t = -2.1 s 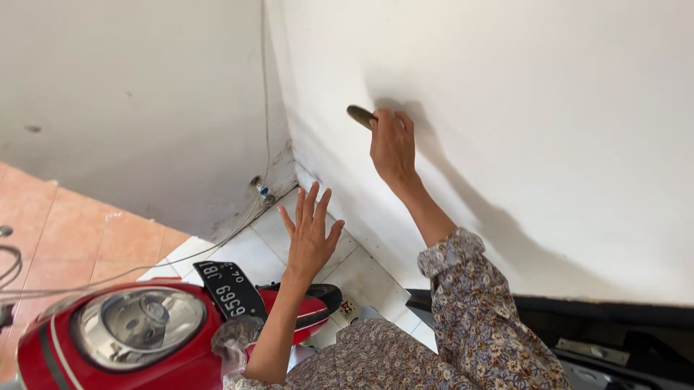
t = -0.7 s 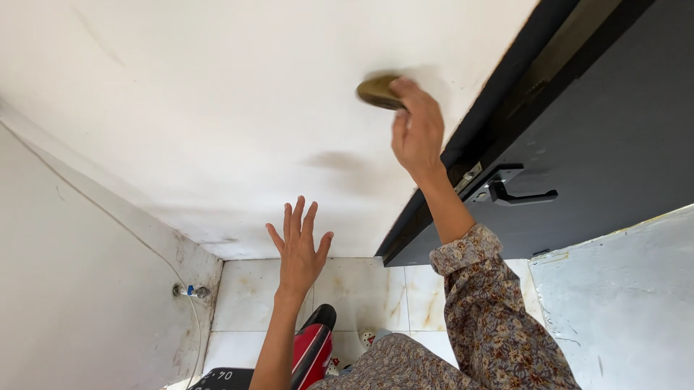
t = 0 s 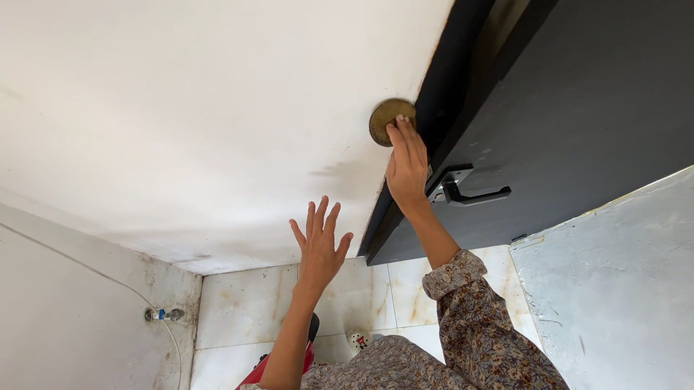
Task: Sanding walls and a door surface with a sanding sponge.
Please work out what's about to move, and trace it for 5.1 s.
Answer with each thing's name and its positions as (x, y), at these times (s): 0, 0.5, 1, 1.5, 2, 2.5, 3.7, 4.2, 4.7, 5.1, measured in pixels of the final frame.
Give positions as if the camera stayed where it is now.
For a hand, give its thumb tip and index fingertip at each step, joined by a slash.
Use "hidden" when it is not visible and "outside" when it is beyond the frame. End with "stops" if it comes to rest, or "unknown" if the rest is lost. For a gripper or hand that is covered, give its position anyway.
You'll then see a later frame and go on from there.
round olive-brown sanding sponge: (391, 121) (392, 111) (386, 104) (382, 132) (379, 132) (387, 178) (332, 285) (311, 383) outside outside
left hand: (349, 235)/(337, 205) (367, 222)/(357, 193) (374, 216)/(363, 187) (377, 217)/(367, 189) (377, 219)/(365, 191) (373, 232)/(361, 205) (320, 326)/(314, 334) outside outside outside
right hand: (396, 140)/(391, 125) (390, 129)/(387, 114) (381, 128)/(380, 104) (385, 153)/(384, 140) (385, 150)/(383, 144) (395, 194)/(395, 185) (341, 273)/(344, 274) (318, 370)/(321, 367) outside outside

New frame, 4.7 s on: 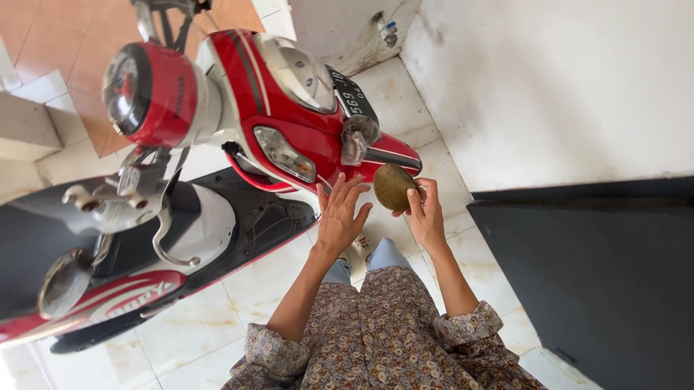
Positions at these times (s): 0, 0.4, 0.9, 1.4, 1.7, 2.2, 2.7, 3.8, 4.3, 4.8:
round olive-brown sanding sponge: (396, 187) (356, 206) (309, 250) (259, 316) (230, 379) outside outside outside outside outside
left hand: (370, 205)/(367, 188) (340, 212)/(330, 188) (298, 257)/(290, 255) (259, 330)/(247, 332) outside outside outside outside outside outside
right hand: (412, 188)/(413, 185) (371, 199)/(361, 197) (321, 238)/(312, 243) (264, 308)/(252, 306) (237, 370)/(223, 369) outside outside outside outside outside

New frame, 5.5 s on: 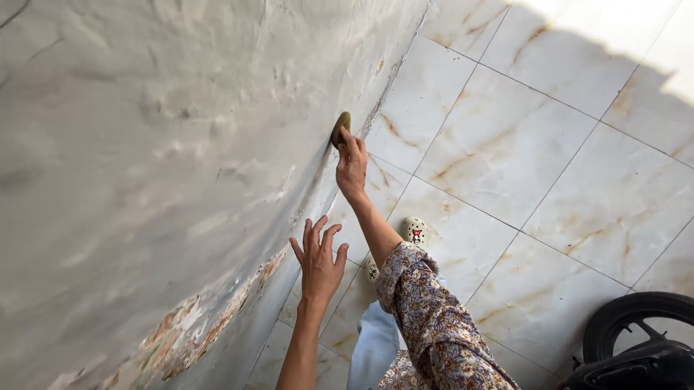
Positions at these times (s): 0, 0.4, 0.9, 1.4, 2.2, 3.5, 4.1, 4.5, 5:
round olive-brown sanding sponge: (340, 130) (350, 135) (360, 134) (358, 131) (343, 164) (350, 154) (366, 134) (356, 144) (356, 141)
left hand: (346, 246)/(339, 228) (344, 226)/(338, 207) (352, 224)/(347, 206) (351, 223)/(346, 207) (350, 221)/(345, 206) (354, 211)/(348, 198) (354, 205)/(349, 192) (351, 211)/(347, 198) (355, 211)/(350, 198)
right hand: (343, 146)/(344, 128) (353, 153)/(353, 138) (358, 146)/(365, 131) (355, 144)/(356, 133) (340, 166)/(342, 159) (350, 161)/(349, 155) (363, 141)/(368, 132) (354, 144)/(356, 139) (353, 152)/(356, 139)

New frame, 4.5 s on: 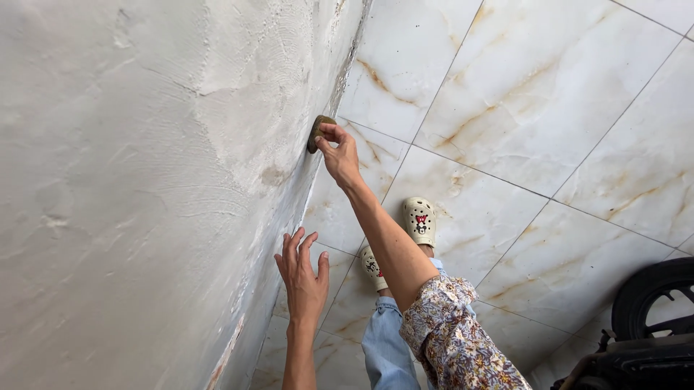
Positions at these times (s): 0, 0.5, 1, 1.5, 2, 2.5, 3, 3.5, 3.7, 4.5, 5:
round olive-brown sanding sponge: (321, 133) (321, 128) (289, 178) (291, 175) (291, 178) (289, 173) (302, 188) (295, 180) (281, 188) (301, 176) (292, 184)
left hand: (325, 255)/(316, 235) (331, 256)/(321, 236) (327, 274)/(312, 255) (315, 300)/(300, 279) (318, 312)/(303, 291) (320, 313)/(306, 290) (314, 310)/(299, 287) (317, 304)/(304, 282) (321, 303)/(309, 283) (325, 292)/(314, 273) (321, 283)/(310, 263)
right hand: (317, 136)/(319, 125) (318, 146)/(320, 124) (296, 205)/(286, 176) (301, 200)/(288, 171) (305, 207)/(289, 175) (304, 206)/(286, 175) (312, 209)/(297, 184) (301, 208)/(291, 184) (294, 221)/(278, 197) (308, 202)/(294, 175) (307, 207)/(293, 183)

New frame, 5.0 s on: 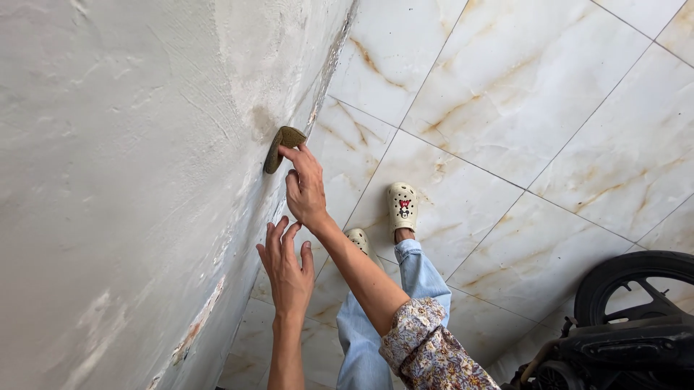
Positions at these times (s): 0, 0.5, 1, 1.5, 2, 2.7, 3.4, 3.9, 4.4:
round olive-brown sanding sponge: (283, 146) (289, 139) (315, 97) (299, 123) (308, 108) (307, 105) (324, 80) (317, 91) (319, 80)
left hand: (307, 245)/(297, 224) (304, 237)/(294, 217) (309, 231)/(301, 210) (309, 227)/(301, 206) (310, 228)/(299, 205) (310, 223)/(301, 201) (311, 218)/(304, 199) (319, 208)/(311, 188) (318, 212)/(309, 193)
right hand: (297, 171)/(284, 145) (296, 165)/(288, 137) (314, 135)/(311, 98) (298, 165)/(294, 129) (309, 141)/(305, 107) (306, 146)/(303, 111) (313, 89)/(320, 80) (310, 105)/(312, 93) (319, 96)/(315, 84)

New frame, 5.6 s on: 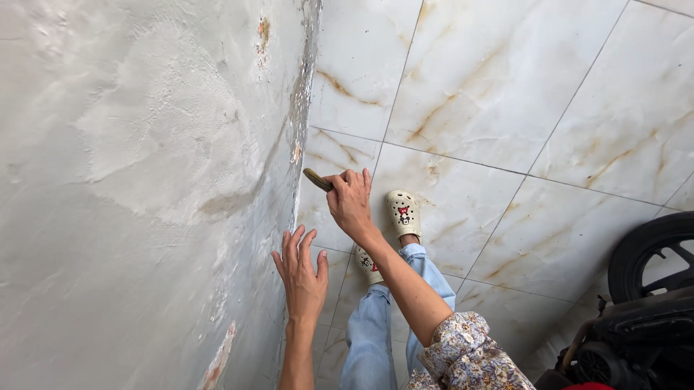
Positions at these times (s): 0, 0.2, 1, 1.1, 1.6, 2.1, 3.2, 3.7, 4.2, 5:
round olive-brown sanding sponge: (319, 180) (350, 187) outside outside outside hidden hidden hidden hidden hidden
left hand: (323, 253)/(313, 232) (336, 258)/(326, 231) outside/(509, 367) outside outside unknown
right hand: (332, 190)/(325, 178) (371, 197)/(364, 185) outside outside outside unknown

